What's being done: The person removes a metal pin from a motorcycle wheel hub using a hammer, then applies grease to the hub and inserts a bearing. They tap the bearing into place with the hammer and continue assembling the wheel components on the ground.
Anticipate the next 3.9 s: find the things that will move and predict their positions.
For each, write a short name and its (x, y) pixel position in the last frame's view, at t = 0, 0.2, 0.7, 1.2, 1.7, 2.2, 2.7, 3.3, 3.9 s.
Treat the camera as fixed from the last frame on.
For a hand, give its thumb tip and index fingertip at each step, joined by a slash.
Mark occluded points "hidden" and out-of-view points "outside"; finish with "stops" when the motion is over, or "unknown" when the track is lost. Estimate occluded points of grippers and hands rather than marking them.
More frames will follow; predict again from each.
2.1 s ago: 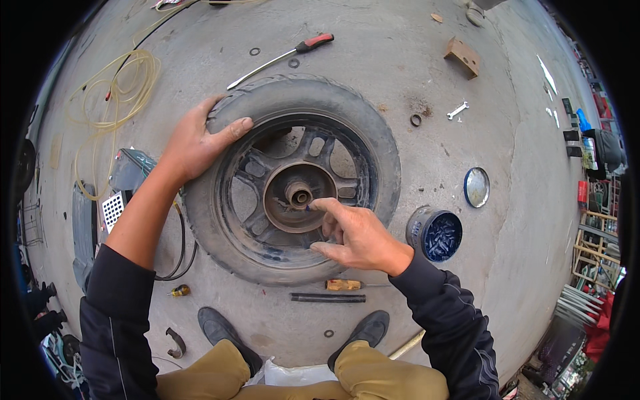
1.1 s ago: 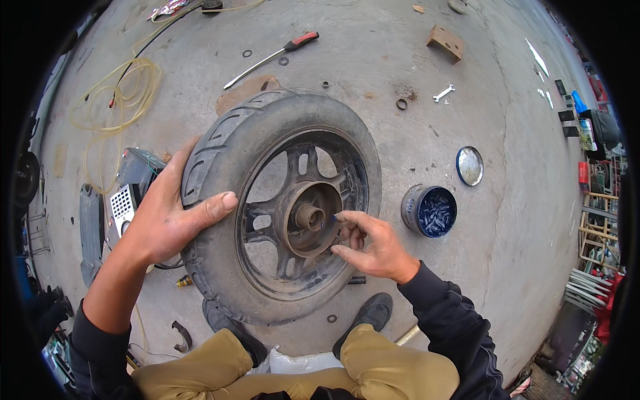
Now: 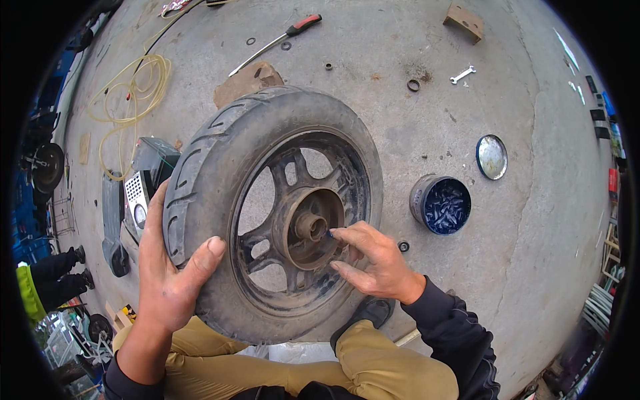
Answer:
motorcycle wheel with tire: (278, 215) (278, 215) (281, 217) (294, 212) (256, 157) (228, 172) (228, 168) (229, 177) (251, 178)
left hand: (222, 243)/(178, 182) (223, 246)/(179, 182) (199, 237)/(178, 199) (226, 252)/(173, 154) (174, 268)/(135, 170) (154, 183)/(136, 151) (156, 182)/(135, 148) (134, 202)/(129, 165) (184, 258)/(137, 110)
right hand: (336, 269)/(332, 235) (331, 266)/(326, 235) (346, 267)/(357, 231) (352, 256)/(373, 220) (347, 246)/(361, 204) (300, 227)/(285, 184) (292, 236)/(281, 190) (302, 251)/(291, 217) (319, 266)/(314, 226)

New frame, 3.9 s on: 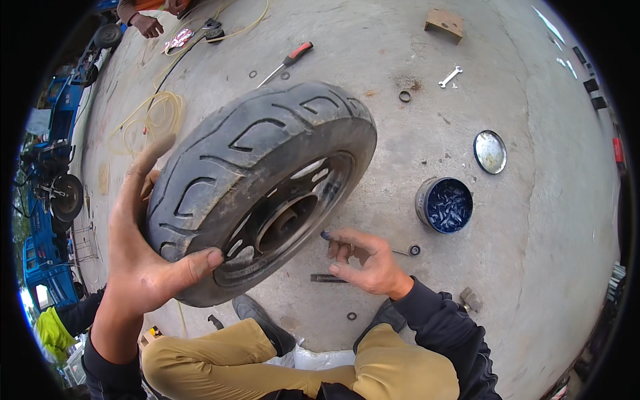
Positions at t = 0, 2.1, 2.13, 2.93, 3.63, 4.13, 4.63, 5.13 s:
motorcycle wheel with tire: (262, 195) (235, 177) (236, 177) (233, 199) (247, 167) (233, 186) (229, 186) (228, 196)
left hand: (212, 257)/(165, 146) (197, 226)/(159, 189) (197, 226)/(160, 189) (155, 211)/(156, 172) (194, 263)/(143, 195) (183, 218)/(150, 171) (174, 207)/(150, 168) (136, 220)/(136, 207)
right hand: (332, 271)/(325, 236) (309, 237)/(283, 201) (310, 236)/(283, 200) (332, 248)/(307, 223) (366, 250)/(344, 215) (315, 248)/(292, 206) (301, 261)/(270, 228) (415, 267)/(430, 233)

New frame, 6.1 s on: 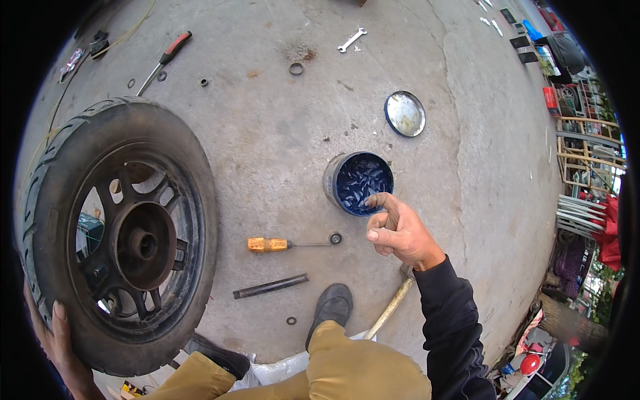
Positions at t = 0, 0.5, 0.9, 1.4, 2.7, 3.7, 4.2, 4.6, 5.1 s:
motorcycle wheel with tire: (122, 236) (109, 247) (105, 249) (107, 258) (119, 228) (98, 246) (107, 242) (113, 241) (109, 237)
left hand: (53, 305)/(37, 279) (72, 318)/(40, 274) (74, 325)/(41, 280) (54, 311)/(40, 254) (67, 311)/(32, 265) (72, 317)/(42, 253) (75, 325)/(38, 267) (72, 331)/(38, 277) (64, 313)/(40, 255)
right hand: (367, 236)/(365, 204) (219, 306)/(190, 253) (201, 297)/(164, 252) (216, 318)/(188, 273) (346, 232)/(359, 199) (196, 289)/(164, 242) (197, 300)/(165, 256) (194, 316)/(159, 267) (188, 317)/(158, 261)

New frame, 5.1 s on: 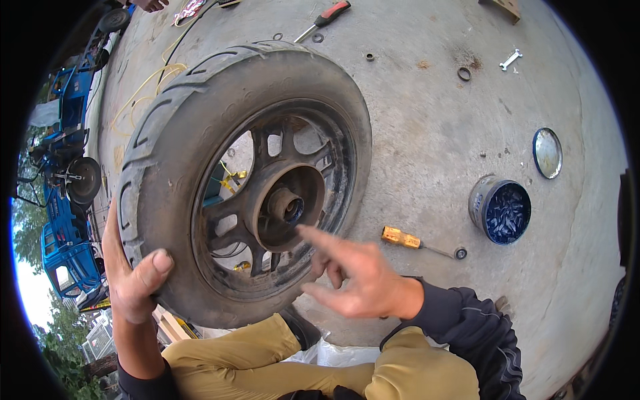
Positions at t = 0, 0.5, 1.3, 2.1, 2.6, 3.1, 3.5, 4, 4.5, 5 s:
motorcycle wheel with tire: (248, 186) (256, 180) (266, 186) (266, 186) (267, 187) (266, 184) (265, 185) (266, 189) (268, 192) (274, 187)
left hand: (161, 258)/(138, 181) (154, 255)/(149, 178) (185, 261)/(156, 186) (190, 258)/(155, 189) (187, 256)/(155, 187) (183, 249)/(157, 185) (185, 248)/(152, 187) (192, 255)/(153, 187) (198, 263)/(155, 190) (195, 268)/(160, 189)
right hand: (309, 291)/(300, 227) (364, 278)/(334, 210) (322, 256)/(321, 193) (363, 285)/(335, 200) (330, 283)/(335, 194) (360, 243)/(343, 193) (399, 201)/(350, 171) (383, 291)/(349, 197) (309, 302)/(300, 240) (369, 175)/(416, 115)

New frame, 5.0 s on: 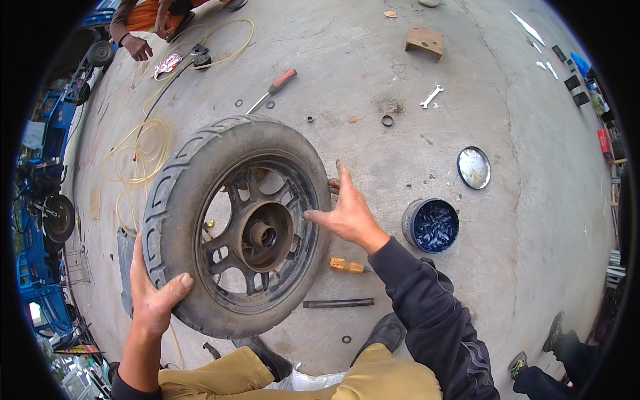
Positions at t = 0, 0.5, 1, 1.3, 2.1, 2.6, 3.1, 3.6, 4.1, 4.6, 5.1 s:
motorcycle wheel with tire: (240, 226) (246, 236) (294, 188) (301, 190) stops
small metal ball bearing: (404, 270) (404, 270) (404, 270) (404, 270) (404, 270) (402, 270) (373, 290) (349, 214) (338, 204) (338, 202) (312, 198)
left hand: (188, 276)/(156, 225) (200, 312)/(156, 243) (204, 178)/(203, 171) (187, 176)/(175, 152) (184, 235)/(184, 226) (190, 240)/(189, 232) (191, 242)/(189, 233) (223, 174)/(200, 161) (226, 182)/(215, 166) stops
right hand: (311, 215)/(347, 163) (305, 214)/(339, 166) (353, 176)/(399, 138) (382, 171)/(419, 134) (404, 280)/(412, 255) (403, 277)/(402, 251) (374, 295)/(385, 258) (363, 224)/(359, 165) (344, 215)/(343, 173) (344, 209)/(342, 178) (321, 206)/(315, 176)

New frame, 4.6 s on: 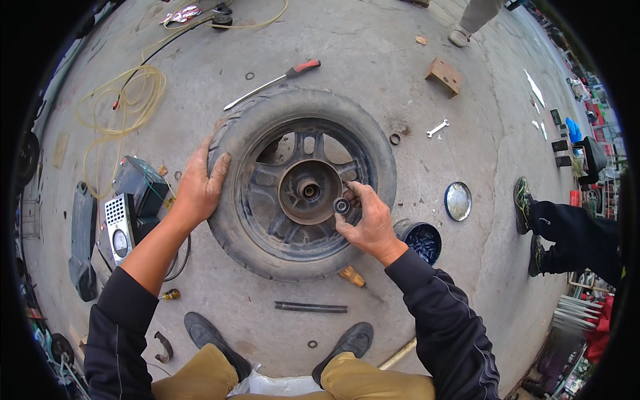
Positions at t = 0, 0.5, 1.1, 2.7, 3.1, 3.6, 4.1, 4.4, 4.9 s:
small metal ball bearing: (341, 206) (319, 196) (312, 193) stops
hammer with pale wooden handle: (403, 351) (403, 351) (403, 351) (403, 351) (403, 351) (403, 351) (403, 351) (399, 354) (419, 347)
right hand: (342, 214)/(349, 183) (321, 206)/(327, 175) (317, 205)/(320, 173) (367, 173)/(393, 148) (374, 168)/(400, 140) (392, 178)/(402, 172) (387, 300)/(402, 303) (403, 340)/(416, 344) (412, 339)/(410, 344)

